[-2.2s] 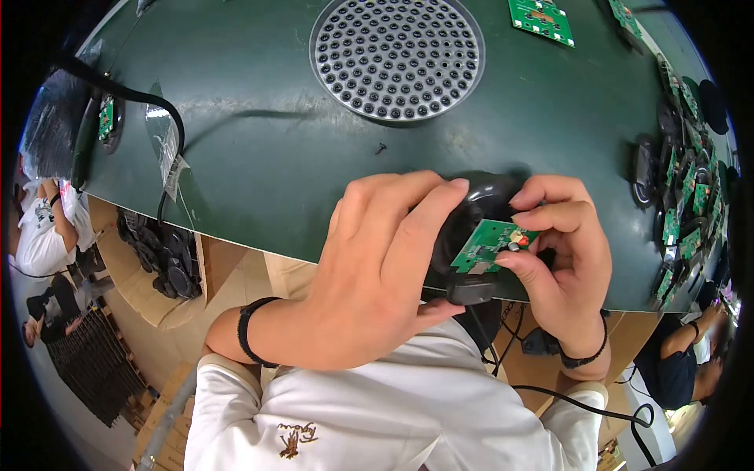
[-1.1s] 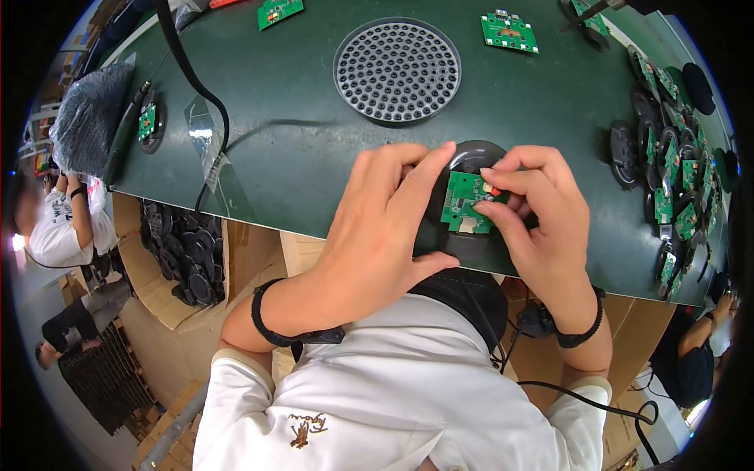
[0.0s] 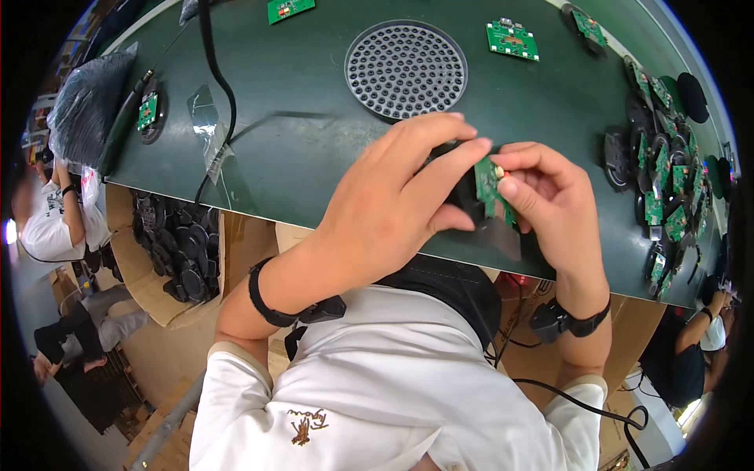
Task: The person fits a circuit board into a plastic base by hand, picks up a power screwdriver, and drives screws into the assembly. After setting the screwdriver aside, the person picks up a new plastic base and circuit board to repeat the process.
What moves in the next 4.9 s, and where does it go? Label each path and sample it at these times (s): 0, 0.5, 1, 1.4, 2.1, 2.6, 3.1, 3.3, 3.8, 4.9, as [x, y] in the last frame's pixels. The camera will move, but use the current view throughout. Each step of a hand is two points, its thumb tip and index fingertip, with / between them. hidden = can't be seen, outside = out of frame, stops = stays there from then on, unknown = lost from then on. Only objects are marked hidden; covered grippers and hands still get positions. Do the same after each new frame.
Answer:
green circuit board: [491, 191] [486, 139] hidden hidden [460, 196] [482, 224] stops
black plastic base: [471, 194] [529, 195] [536, 197] [524, 206] [476, 202] [514, 320] stops
black base with circuit board: [586, 28] [586, 28] [586, 28] [586, 28] [592, 51] [597, 72] [562, 168] [567, 172] [562, 187] [572, 196]
left hand: [456, 207]/[486, 143] [458, 142]/[479, 112] [489, 221]/[510, 111] [502, 223]/[513, 133] [456, 240]/[452, 192] [499, 240]/[518, 154] [534, 183]/[566, 135] [541, 200]/[568, 142] [546, 207]/[574, 163] [566, 241]/[587, 174]
right hand: [497, 179]/[495, 161] [514, 145]/[481, 149] [516, 146]/[492, 148] [502, 148]/[490, 157] [568, 47]/[585, 32] [610, 74]/[604, 69] [592, 203]/[620, 175] [588, 200]/[619, 170] [581, 205]/[610, 179] [597, 209]/[614, 195]

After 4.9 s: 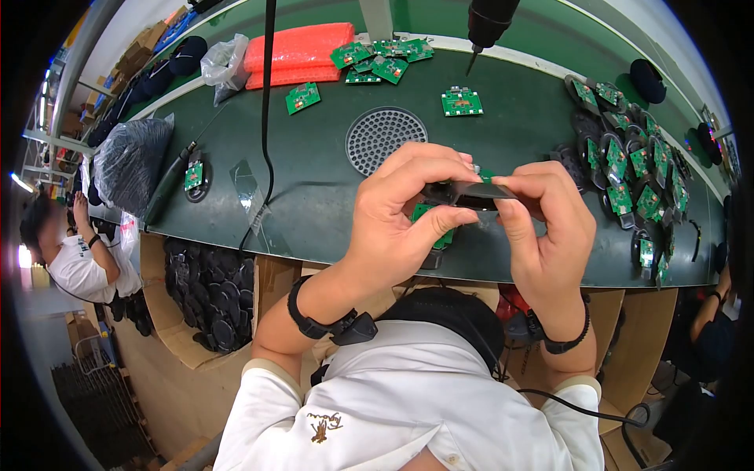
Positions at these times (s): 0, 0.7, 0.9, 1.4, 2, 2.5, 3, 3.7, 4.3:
green circuit board: [438, 233] [438, 233] [438, 233] [438, 233] [438, 233] [438, 233] [438, 233] [426, 226] [424, 226]
black plastic base: [432, 253] [432, 253] [432, 253] [432, 253] [432, 253] [432, 253] [432, 253] [411, 215] [412, 209]
black base with circuit board: [471, 192] [471, 191] [471, 191] [467, 184] [456, 165] [476, 189] [523, 102] stops
left hand: [476, 219]/[473, 176] [474, 217]/[468, 174] [473, 217]/[467, 173] [473, 215]/[462, 168] [451, 204]/[455, 201] [460, 212]/[464, 176] [419, 279]/[419, 199] [419, 273]/[420, 203] [427, 278]/[412, 209]
right hand: [491, 194]/[503, 183] [491, 192]/[503, 179] [487, 192]/[504, 179] [495, 191]/[507, 172] [486, 227]/[496, 202] [497, 204]/[499, 180] [519, 134]/[526, 115] [445, 233]/[446, 208] [443, 239]/[437, 210]

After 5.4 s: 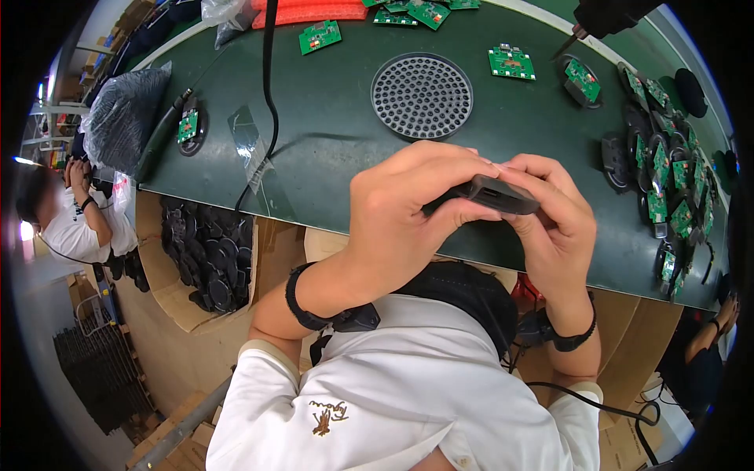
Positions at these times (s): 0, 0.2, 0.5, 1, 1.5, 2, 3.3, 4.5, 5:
green circuit board: hidden hidden hidden hidden hidden hidden [472, 215] [472, 205] [470, 197]
black plastic base: [492, 195] [494, 192] [495, 191] [498, 196] [498, 198] [503, 190] [469, 217] [473, 207] [472, 199]
left hand: [485, 208]/[487, 169] [484, 207]/[486, 161] [483, 203]/[488, 157] [480, 199]/[486, 157] [480, 198]/[486, 165] [495, 206]/[494, 166] [443, 243]/[461, 226] [463, 261]/[470, 215] [465, 254]/[472, 209]
right hand: [498, 206]/[498, 168] [498, 204]/[501, 170] [497, 203]/[499, 167] [495, 203]/[494, 167] [499, 202]/[498, 166] [506, 196]/[508, 164] [501, 242]/[478, 215] [480, 199]/[477, 175] [484, 193]/[481, 170]

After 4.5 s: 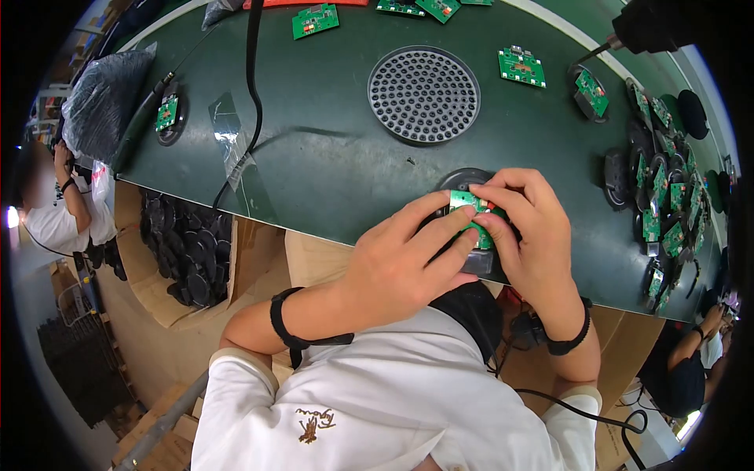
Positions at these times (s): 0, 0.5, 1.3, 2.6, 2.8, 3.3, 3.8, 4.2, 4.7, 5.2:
black and orange power screwdriver: [654, 24] [654, 24] [654, 24] hidden hidden hidden hidden hidden hidden [707, 115]
small black screw: [410, 160] [410, 160] hidden hidden hidden hidden hidden hidden hidden [512, 165]
left hand: [457, 275]/[470, 230] [459, 267]/[471, 223] [432, 215]/[437, 186] [452, 173]/[458, 166] [467, 174]/[472, 164] [467, 170]/[473, 159] [468, 168]/[473, 157] [474, 164]/[479, 151] [485, 164]/[494, 140] [488, 167]/[504, 144]

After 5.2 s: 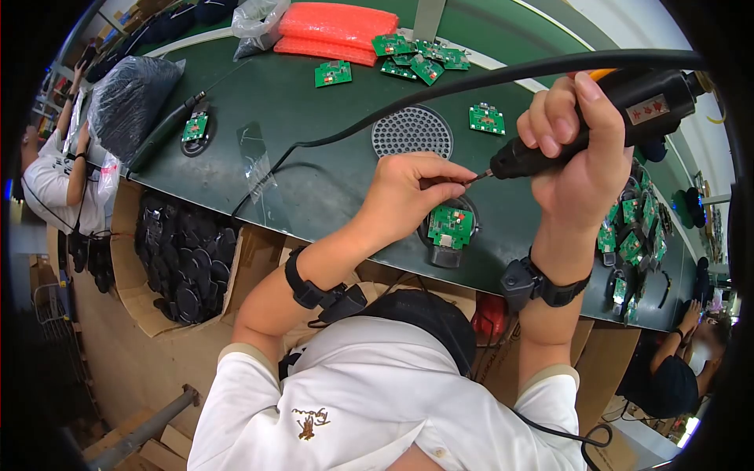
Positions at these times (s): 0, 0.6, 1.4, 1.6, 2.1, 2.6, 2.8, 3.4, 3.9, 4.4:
black and orange power screwdriver: [601, 121] [595, 130] [554, 143] [552, 143] [545, 141] [539, 141] [538, 141] [511, 124] [520, 137] [530, 131]
left hand: [456, 190]/[468, 174] [449, 200]/[454, 171] [445, 271]/[448, 224] [449, 271]/[448, 225] [445, 272]/[447, 225] stops
right hand: [589, 78]/[564, 62] [583, 94]/[556, 71] [504, 141]/[489, 106] [498, 139]/[484, 104] [484, 137]/[472, 105] [468, 142]/[461, 113] [474, 152]/[468, 118] [606, 123]/[446, 93] [520, 147]/[444, 111] [481, 122]/[446, 112]

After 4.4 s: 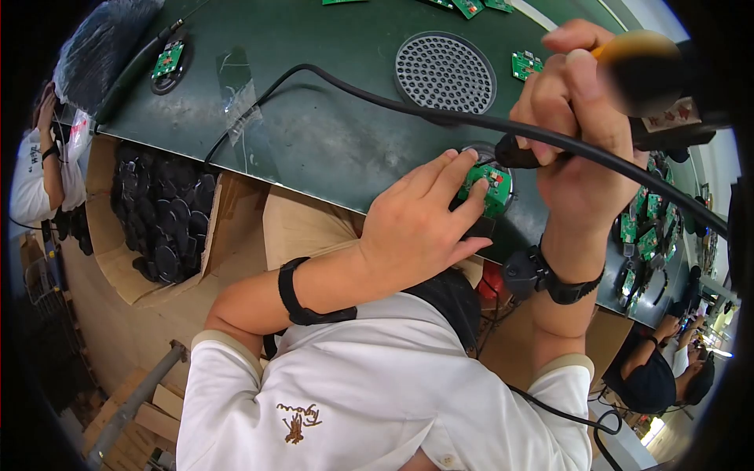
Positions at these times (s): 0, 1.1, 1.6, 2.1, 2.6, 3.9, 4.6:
black and orange power screwdriver: [624, 104] [615, 111] [613, 127] [605, 113] [602, 84] [608, 132] [605, 114]
right hand: [610, 76]/[543, 43] [725, 210]/[568, 55] [715, 250]/[577, 50] [709, 227]/[566, 46] unknown

